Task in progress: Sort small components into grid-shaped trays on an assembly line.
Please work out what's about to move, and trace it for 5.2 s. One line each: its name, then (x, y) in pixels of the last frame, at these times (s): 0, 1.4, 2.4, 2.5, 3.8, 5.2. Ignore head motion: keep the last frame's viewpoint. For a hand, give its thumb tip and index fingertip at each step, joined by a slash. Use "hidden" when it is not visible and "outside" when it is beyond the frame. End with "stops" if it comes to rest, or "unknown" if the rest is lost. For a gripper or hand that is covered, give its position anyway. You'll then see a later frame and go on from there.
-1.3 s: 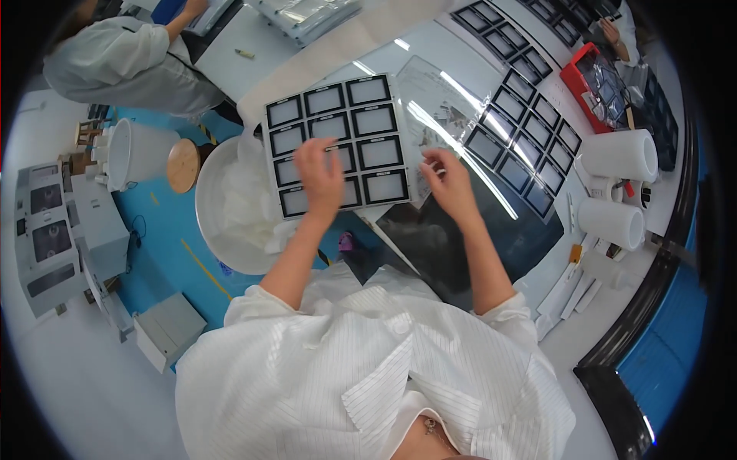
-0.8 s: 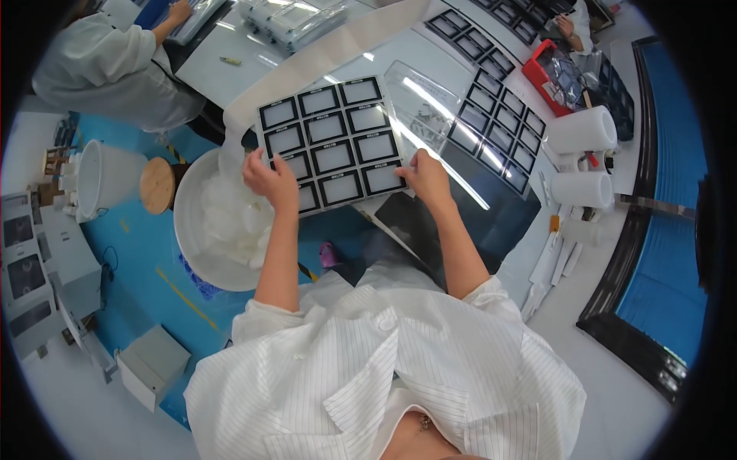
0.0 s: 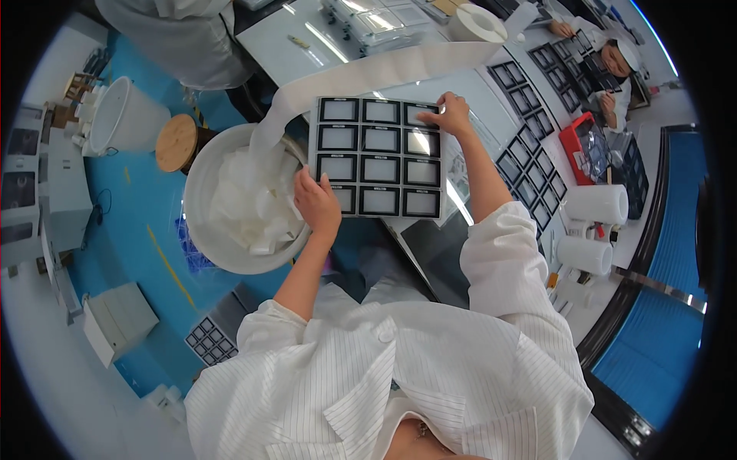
clear sheet with black frame grid: hidden (469, 301) (475, 315) (476, 316) (466, 329) (366, 301)
transparent protective film: hidden hidden hidden hidden (477, 305) (611, 361)
left hand: (324, 176)/(306, 167) (441, 312)/(438, 316) (435, 307)/(439, 303) (437, 305)/(444, 296) (452, 301)/(454, 296) (297, 285)/(325, 264)
right hand: (419, 118)/(440, 102) (460, 301)/(481, 292) (479, 330)/(481, 329) (476, 331)/(478, 330) (484, 346)/(485, 322) (617, 385)/(629, 363)

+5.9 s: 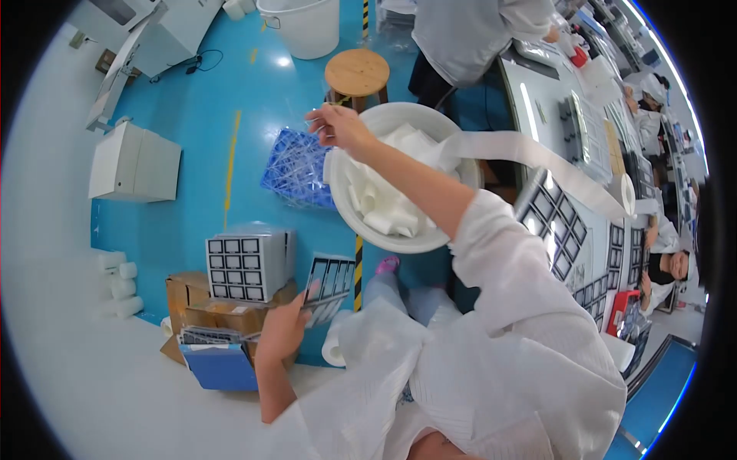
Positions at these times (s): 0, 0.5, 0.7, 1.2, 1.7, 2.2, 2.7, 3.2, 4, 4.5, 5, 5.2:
clear sheet with black frame grid: (327, 287) (370, 276) (437, 271) (580, 312) (585, 313) (583, 311) (585, 311) (582, 309) (583, 309) (581, 310) (589, 313) (585, 321)
clear sheet with black frame grid: (592, 299) (592, 299) (592, 299) (592, 299) hidden hidden hidden hidden hidden hidden (590, 314) (587, 322)
transparent protective film: (297, 136) (318, 153) hidden hidden hidden hidden hidden hidden hidden hidden hidden hidden
left hand: (307, 318)/(318, 287) (325, 307)/(345, 273) (388, 284)/(412, 254) (535, 283)/(532, 287) (578, 283)/(572, 279) (578, 281)/(573, 275) (578, 281)/(572, 275) (578, 282)/(573, 275) (577, 283)/(575, 276) (575, 282)/(584, 268) (585, 280)/(585, 273) (576, 296)/(575, 291)
right hand: (325, 105)/(312, 120) (375, 180)/(367, 190) (473, 253)/(450, 255) (605, 344)/(601, 339) (588, 339)/(583, 342) (585, 336)/(580, 339) (588, 335)/(585, 336) (583, 333)/(580, 336) (583, 335)/(579, 343) (587, 333)/(584, 338) (593, 343)/(596, 342) (587, 350)/(588, 352)

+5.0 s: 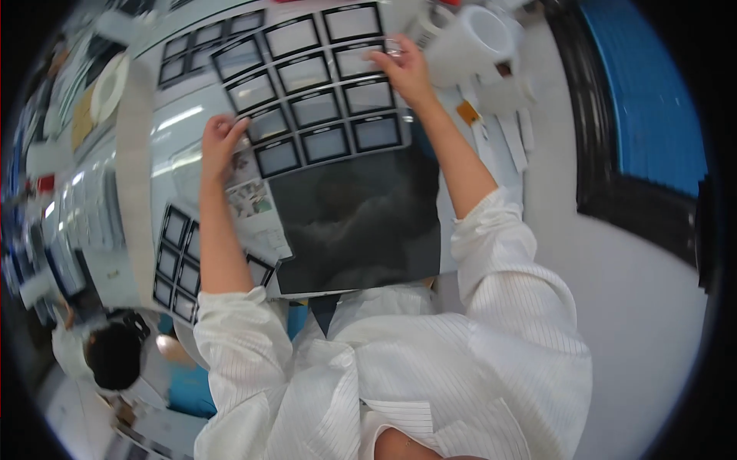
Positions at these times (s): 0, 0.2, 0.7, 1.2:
clear sheet with black frame grid: (311, 90) (324, 103) (370, 254) (371, 252)
clear sheet with black frame grid: (311, 90) (325, 103) (374, 267) (372, 269)
left hand: (250, 123)/(243, 120) (276, 152)/(271, 147) (330, 289)/(328, 283) (330, 284)/(329, 279)
right hand: (376, 56)/(378, 43) (392, 76)/(398, 61) (485, 133)/(489, 131) (480, 115)/(484, 112)

